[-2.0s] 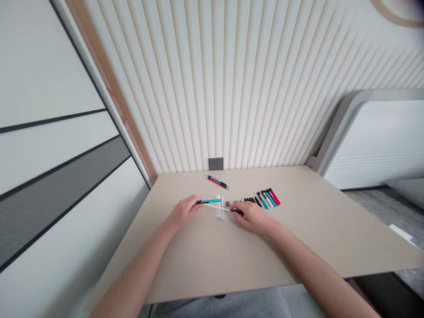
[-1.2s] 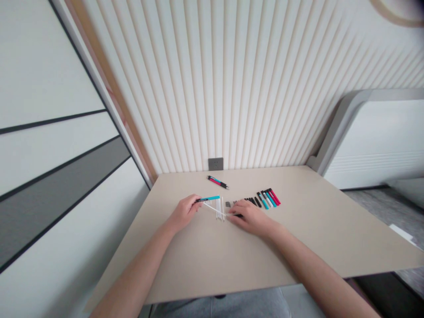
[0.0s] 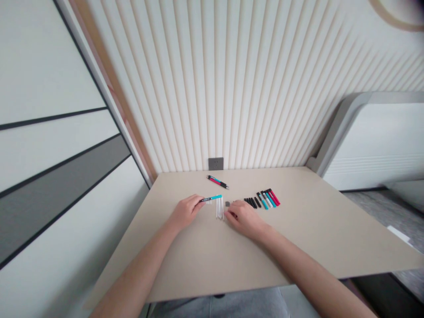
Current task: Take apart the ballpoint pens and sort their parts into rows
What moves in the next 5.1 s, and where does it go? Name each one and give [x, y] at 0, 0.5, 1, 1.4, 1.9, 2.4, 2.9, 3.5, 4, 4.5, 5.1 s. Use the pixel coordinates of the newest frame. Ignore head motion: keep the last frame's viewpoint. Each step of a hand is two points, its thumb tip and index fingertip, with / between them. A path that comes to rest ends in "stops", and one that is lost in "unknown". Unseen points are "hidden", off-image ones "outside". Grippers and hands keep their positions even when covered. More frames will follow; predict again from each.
teal pen barrel: [211, 198] [212, 201] [213, 205] stops
black pen grip: hidden [237, 216] [238, 210] [238, 211] [250, 195] [258, 196] [255, 202] stops
right hand: [227, 213]/[232, 220] [238, 217]/[239, 218] [240, 213]/[235, 213] [241, 214]/[235, 213] [252, 196]/[247, 192] [259, 199]/[255, 196] [257, 203]/[256, 201] [260, 201]/[255, 200] stops

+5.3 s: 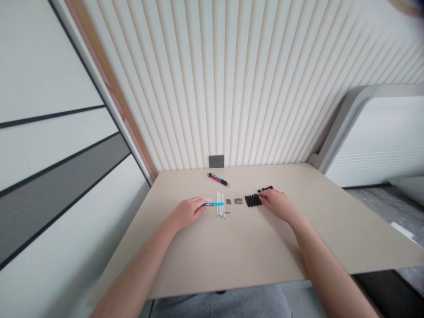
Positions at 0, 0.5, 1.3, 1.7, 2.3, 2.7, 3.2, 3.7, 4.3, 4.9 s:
small metal spring: [227, 213] [227, 213] [227, 213] [227, 213] [227, 213] [227, 213] [227, 213] [227, 212] [231, 202] [230, 202]
right hand: [262, 198]/[258, 197] [261, 199]/[256, 198] [259, 200]/[256, 202] [259, 205]/[255, 198] [261, 203]/[256, 198] [260, 205]/[255, 201] [258, 203]/[254, 197] [229, 214]/[231, 216] [234, 201]/[237, 205] [234, 201]/[237, 207]

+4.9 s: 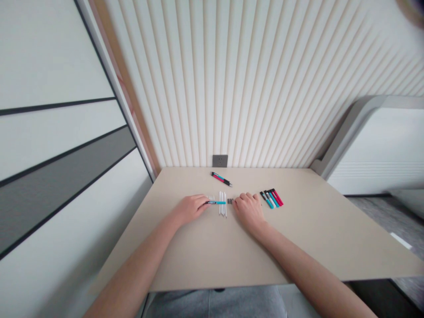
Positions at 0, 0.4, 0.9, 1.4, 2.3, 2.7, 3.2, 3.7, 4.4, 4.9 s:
teal pen barrel: [216, 202] [216, 202] [216, 203] [217, 202] [217, 208] [221, 204] [222, 202] [217, 206] [212, 195] [203, 186]
left hand: [209, 206]/[211, 205] [209, 205]/[210, 205] [209, 206]/[211, 206] [209, 205]/[211, 205] [214, 207]/[213, 206] [213, 203]/[213, 203] [212, 204]/[215, 204] [212, 206]/[211, 205] [204, 193]/[204, 196] [199, 189]/[200, 188]
right hand: [236, 201]/[238, 207] [236, 202]/[238, 208] [234, 204]/[234, 204] [233, 205]/[227, 203] [225, 215]/[220, 212] [229, 209]/[224, 207] [232, 204]/[228, 201] [227, 214]/[223, 212] [228, 212]/[225, 212] [218, 199]/[220, 203]

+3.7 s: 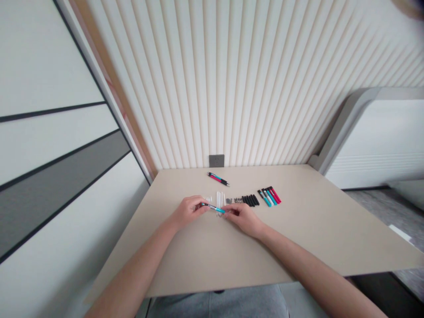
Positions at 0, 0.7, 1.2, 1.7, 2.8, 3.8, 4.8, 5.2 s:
teal pen barrel: [214, 208] [208, 197] [197, 188] [196, 190] [225, 189] [279, 193] stops
left hand: [208, 208]/[208, 207] [200, 195]/[200, 198] [195, 191]/[196, 190] [196, 193]/[197, 191] [199, 196]/[202, 196] [202, 198]/[202, 203] stops
right hand: [225, 215]/[220, 213] [226, 212]/[223, 212] [216, 200]/[218, 203] [215, 200]/[218, 202] [228, 195]/[226, 191] [282, 196]/[280, 197] [242, 186]/[240, 186] [228, 187]/[231, 187]

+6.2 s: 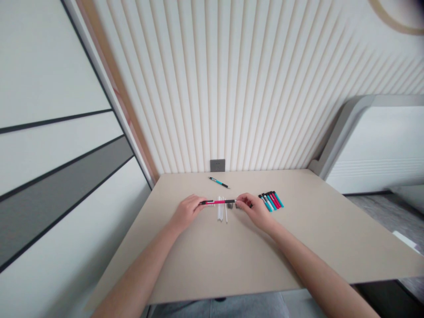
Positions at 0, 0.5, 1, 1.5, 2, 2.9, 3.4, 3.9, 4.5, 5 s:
silver pen tip: [237, 201] [237, 201] [239, 204] [239, 202] [239, 201] [238, 202] [239, 198] [243, 193] [240, 198] [239, 200]
right hand: [238, 202]/[237, 204] [238, 202]/[236, 203] [240, 200]/[240, 212] [239, 199]/[240, 210] [240, 201]/[239, 203] [239, 202]/[237, 208] [240, 200]/[238, 196] [245, 195]/[241, 194] [243, 198]/[237, 197] [242, 198]/[236, 197]

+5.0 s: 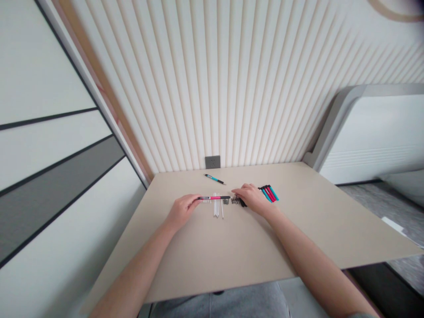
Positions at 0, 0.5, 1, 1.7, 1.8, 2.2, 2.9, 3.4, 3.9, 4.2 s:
right hand: [238, 194]/[232, 193] [239, 193]/[234, 192] [231, 201]/[230, 208] [232, 201]/[233, 201] [231, 201]/[231, 200] [229, 203]/[228, 201] [229, 204]/[227, 201] [228, 205]/[228, 202] stops

